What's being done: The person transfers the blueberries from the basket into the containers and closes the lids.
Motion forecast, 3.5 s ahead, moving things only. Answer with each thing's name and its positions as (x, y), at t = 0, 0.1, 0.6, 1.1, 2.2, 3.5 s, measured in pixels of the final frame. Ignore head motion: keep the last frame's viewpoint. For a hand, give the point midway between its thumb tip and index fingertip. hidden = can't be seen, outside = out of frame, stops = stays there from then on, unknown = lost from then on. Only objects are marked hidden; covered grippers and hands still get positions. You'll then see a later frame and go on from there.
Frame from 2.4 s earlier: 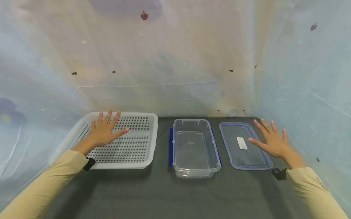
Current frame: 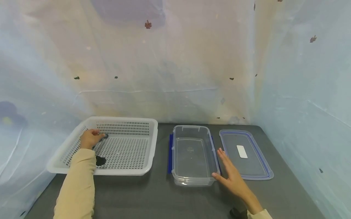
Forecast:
blueberry: (106, 136) (106, 136) (106, 136) (112, 137) (111, 137) (137, 112)
left hand: (97, 134) (97, 135) (99, 140) (107, 141) (107, 139) (134, 114)
right hand: (214, 163) (213, 163) (213, 164) (213, 164) (212, 166) (205, 164)

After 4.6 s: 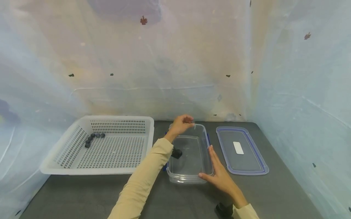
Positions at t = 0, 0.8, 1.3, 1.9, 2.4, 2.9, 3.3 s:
blueberry: (194, 122) (197, 141) (196, 146) (200, 146) stops
left hand: (192, 123) (195, 143) (193, 147) (196, 135) (193, 121) (175, 112) (149, 109)

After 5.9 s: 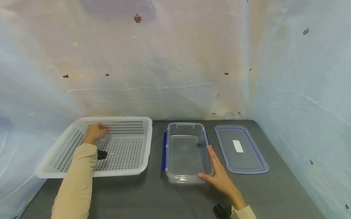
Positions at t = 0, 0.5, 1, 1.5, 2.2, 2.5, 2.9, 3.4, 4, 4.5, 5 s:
blueberry: (109, 128) (115, 119) (132, 114) (156, 115) (180, 118) (187, 120) (192, 126) (192, 135) (192, 145) (191, 148) (190, 147)
left hand: (105, 129) (111, 119) (128, 116) (153, 117) (178, 119) (185, 120) (190, 126) (190, 136) (190, 145) (190, 147) (190, 142)

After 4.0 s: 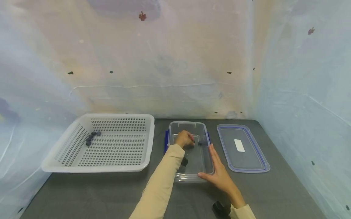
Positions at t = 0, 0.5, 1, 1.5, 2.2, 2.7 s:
left hand: (192, 144) (191, 146) (192, 140) (198, 127) (183, 112) (157, 110)

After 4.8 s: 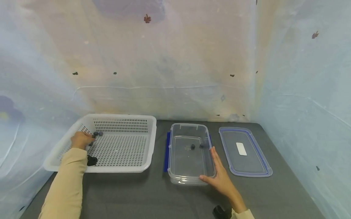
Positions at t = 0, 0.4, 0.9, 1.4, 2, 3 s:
blueberry: (90, 144) (93, 145) (96, 142) (99, 139) (104, 127) (136, 113)

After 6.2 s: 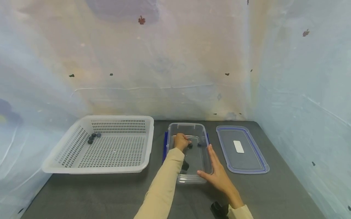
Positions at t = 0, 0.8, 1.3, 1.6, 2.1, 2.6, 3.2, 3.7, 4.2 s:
left hand: (187, 142) (186, 141) (189, 133) (193, 126) (188, 117) (166, 111) (127, 112) (104, 124) (95, 133)

